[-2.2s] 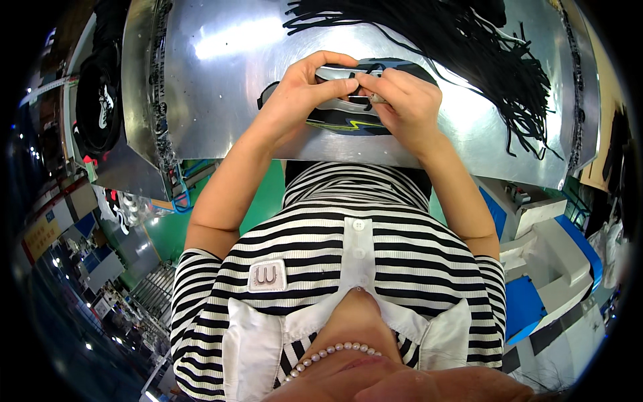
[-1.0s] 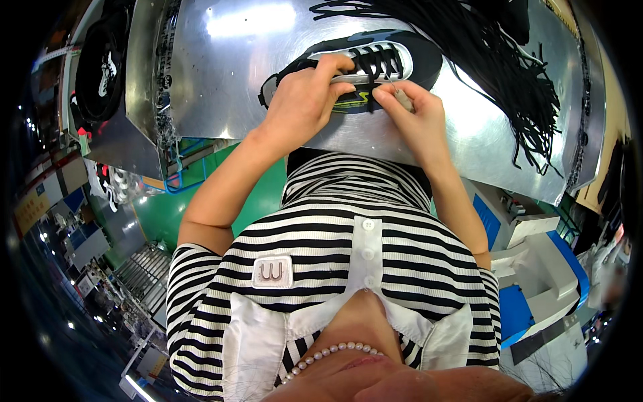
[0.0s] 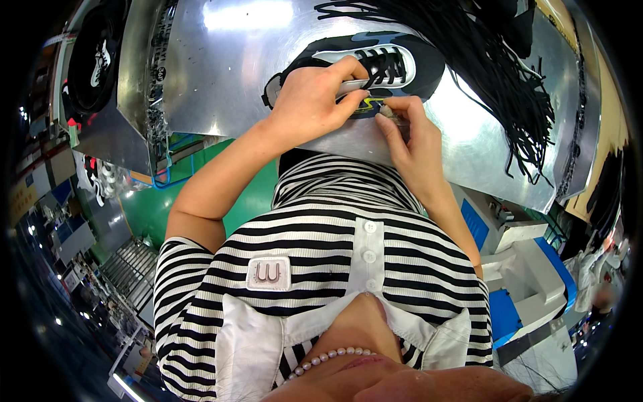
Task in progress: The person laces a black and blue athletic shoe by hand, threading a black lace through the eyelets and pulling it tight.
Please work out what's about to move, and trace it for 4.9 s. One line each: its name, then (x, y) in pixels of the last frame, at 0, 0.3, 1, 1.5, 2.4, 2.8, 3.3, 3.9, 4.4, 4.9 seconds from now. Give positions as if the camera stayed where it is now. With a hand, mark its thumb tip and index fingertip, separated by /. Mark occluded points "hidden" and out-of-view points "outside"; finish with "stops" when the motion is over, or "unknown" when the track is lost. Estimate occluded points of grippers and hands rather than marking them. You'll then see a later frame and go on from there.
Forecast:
black and blue shoe upper: (360, 74) (362, 73) (364, 74) (367, 90) (367, 74) (359, 75) (361, 76) (381, 99) (380, 79) (354, 77)
small lacing hook tool: (386, 111) (389, 103) (390, 104) (421, 107) (452, 67) (399, 57) (402, 62) (432, 56) (462, 74) (457, 81)
black shoelace: (382, 66) (383, 64) (385, 64) (389, 85) (391, 72) (375, 75) (371, 77) (393, 98) (384, 94) (379, 86)
left hand: (359, 95)/(354, 77) (361, 94)/(355, 77) (361, 94)/(360, 77) (358, 108)/(369, 92) (366, 72)/(360, 63) (355, 53)/(343, 57) (363, 41)/(339, 61) (372, 61)/(369, 64) (356, 35)/(370, 10) (333, 64)/(353, 60)
right hand: (380, 117)/(388, 106) (385, 109)/(393, 100) (384, 108)/(389, 105) (412, 113)/(415, 107) (438, 65)/(437, 64) (384, 60)/(389, 52) (385, 63)/(389, 62) (407, 60)/(423, 59) (427, 67)/(449, 70) (447, 72)/(446, 69)

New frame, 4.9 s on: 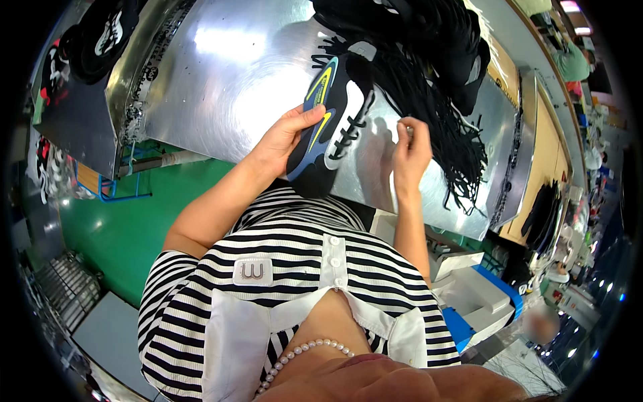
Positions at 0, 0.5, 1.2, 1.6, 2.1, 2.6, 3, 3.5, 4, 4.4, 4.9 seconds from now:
black and blue shoe upper: (333, 121) (327, 136) (345, 118) (341, 110) (308, 96) (300, 112) (305, 123) (242, 80) (197, 8) stops
black and blue shoe upper: hidden hidden outside outside outside outside outside outside outside outside (309, 119)
small lacing hook tool: (409, 132) (361, 129) (413, 120) (409, 116) (375, 99) (341, 83) (345, 96) (357, 101) (384, 63) (522, 76) (426, 74)
black shoelace: (351, 131) (331, 151) (336, 119) (337, 115) (321, 111) (310, 126) (315, 135) (253, 117) (190, 16) stops
black shoelace: hidden hidden hidden hidden hidden hidden hidden hidden hidden (477, 54) (455, 250)
left hand: (320, 107)/(333, 107) (313, 116)/(333, 124) (290, 86)/(320, 91) (288, 86)/(311, 80) (275, 86)/(297, 81) (270, 91)/(293, 88) (278, 97)/(297, 93) (219, 86)/(226, 70) (257, 8)/outside outside (293, 128)/(295, 116)
right hand: (402, 124)/(402, 122) (349, 135)/(351, 128) (392, 112)/(399, 115) (389, 107)/(398, 110) (367, 98)/(368, 93) (328, 101)/(331, 96) (337, 119)/(342, 119) (338, 103)/(337, 88) (369, 52)/(374, 52) (501, 52)/(496, 45) (576, 321)/(578, 321)

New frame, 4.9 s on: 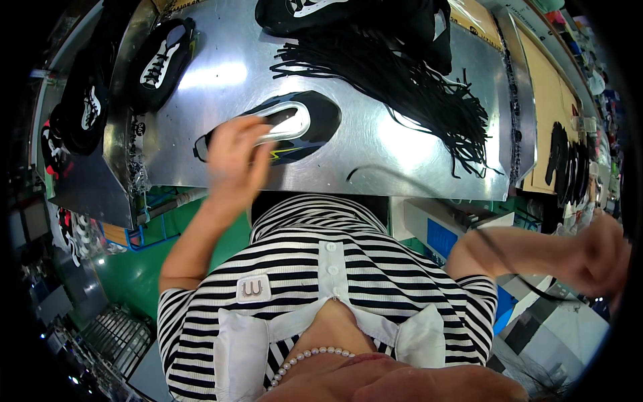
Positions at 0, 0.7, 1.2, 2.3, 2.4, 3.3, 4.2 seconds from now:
black and blue shoe upper: (279, 129) (260, 125) (283, 106) (288, 115) (286, 124) (283, 108) (237, 39)
small lacing hook tool: (374, 46) (305, 91) (343, 106) (351, 102) (344, 105) (361, 85) (335, 202)
black shoelace: (467, 223) (313, 164) (323, 144) (328, 160) (324, 159) (315, 155) (293, 110)
left hand: (269, 141)/(266, 130) (275, 83)/(285, 110) (297, 95)/(308, 94) (320, 126)/(316, 129) (324, 141)/(319, 147) (280, 84)/(300, 102) (248, 26)/(246, 11)

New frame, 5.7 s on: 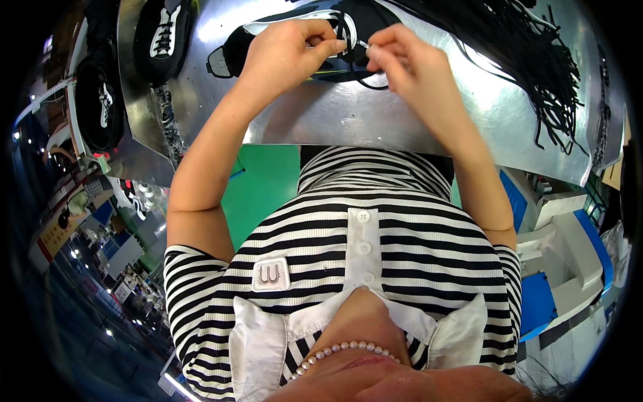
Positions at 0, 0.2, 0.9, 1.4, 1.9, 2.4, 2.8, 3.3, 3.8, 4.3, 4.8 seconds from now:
black and blue shoe upper: (316, 42) (317, 43) (314, 57) (302, 33) (320, 45) (333, 46) (347, 37) (346, 39) (336, 59) (329, 47) (335, 44)
small lacing hook tool: (372, 49) (362, 61) (350, 61) (411, 2) (420, 31) (427, 30) (457, 39) (464, 32) (407, 29) (382, 44) (382, 52)
black shoelace: (351, 55) (347, 53) (343, 41) (376, 122) (374, 145) (381, 132) (238, 41) (365, 63) (376, 66) (366, 64) (373, 67)
left hand: (337, 47)/(323, 48) (338, 45)/(321, 49) (339, 75)/(343, 57) (308, 75)/(317, 61) (348, 62)/(342, 72) (337, 44)/(338, 41) (166, 54)/(163, 53) (330, 50)/(329, 40) (338, 28)/(340, 53) (348, 40)/(343, 46) (354, 54)/(355, 65)
right hand: (371, 49)/(375, 44) (363, 63)/(369, 60) (351, 62)/(357, 47) (387, 14)/(400, 8) (379, 34)/(406, 24) (389, 35)/(413, 33) (423, 35)/(441, 39) (442, 29)/(440, 22) (369, 34)/(376, 16) (370, 54)/(381, 39) (376, 56)/(383, 48)

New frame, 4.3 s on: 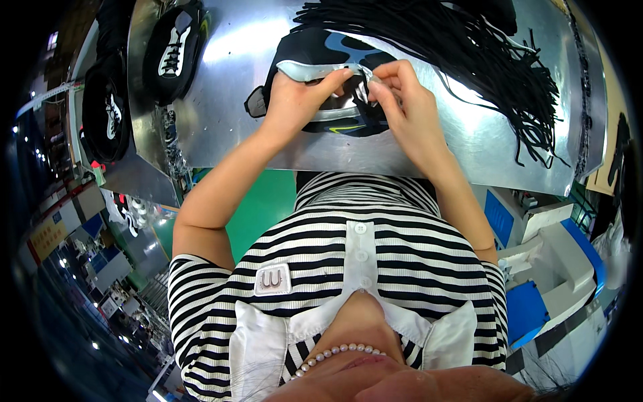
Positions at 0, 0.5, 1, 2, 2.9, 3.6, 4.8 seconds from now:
black and blue shoe upper: (330, 82) (335, 80) (333, 83) (339, 76) (340, 84) (338, 96) (333, 94)
small lacing hook tool: (376, 80) (375, 88) (368, 56) (374, 106) (355, 96) (404, 48) (361, 95)
black shoelace: (362, 98) (367, 101) (371, 104) (365, 76) (401, 168) (370, 99) (357, 116)
left hand: (346, 76)/(341, 81) (352, 90)/(351, 99) (354, 86)/(351, 75) (343, 95)/(332, 84) (346, 120)/(341, 116) (347, 135)/(343, 125) (336, 105)/(336, 75)
right hand: (365, 90)/(375, 76) (370, 91)/(377, 84) (367, 61)/(363, 48) (372, 114)/(376, 102) (345, 103)/(343, 92) (376, 54)/(371, 36) (357, 100)/(364, 88)

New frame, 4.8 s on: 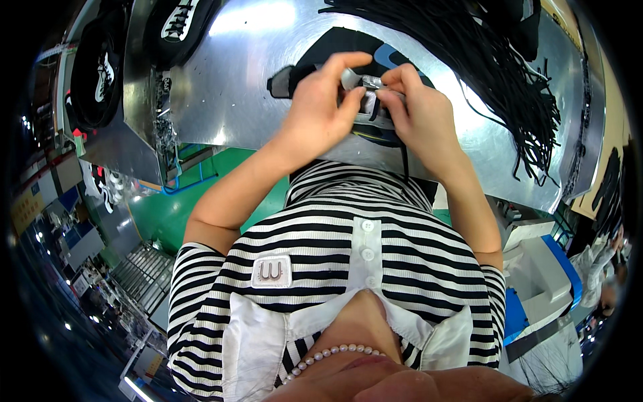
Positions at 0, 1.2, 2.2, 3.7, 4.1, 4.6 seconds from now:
black and blue shoe upper: (357, 82) (368, 70) (358, 59) (359, 57) (364, 61) (352, 70)
small lacing hook tool: (386, 88) (419, 103) (421, 80) (405, 95) (398, 92) (443, 100)
black shoelace: (378, 109) (397, 79) (385, 56) (387, 54) (387, 61) (378, 73)
left hand: (358, 93)/(364, 63) (374, 106)/(377, 78) (363, 75)/(366, 62) (375, 77)/(363, 61) (377, 83)/(365, 71) (359, 94)/(359, 88)
right hand: (381, 92)/(390, 82) (409, 103)/(417, 97) (396, 77)/(395, 69) (404, 96)/(407, 94) (397, 92)/(402, 91) (427, 105)/(433, 88)

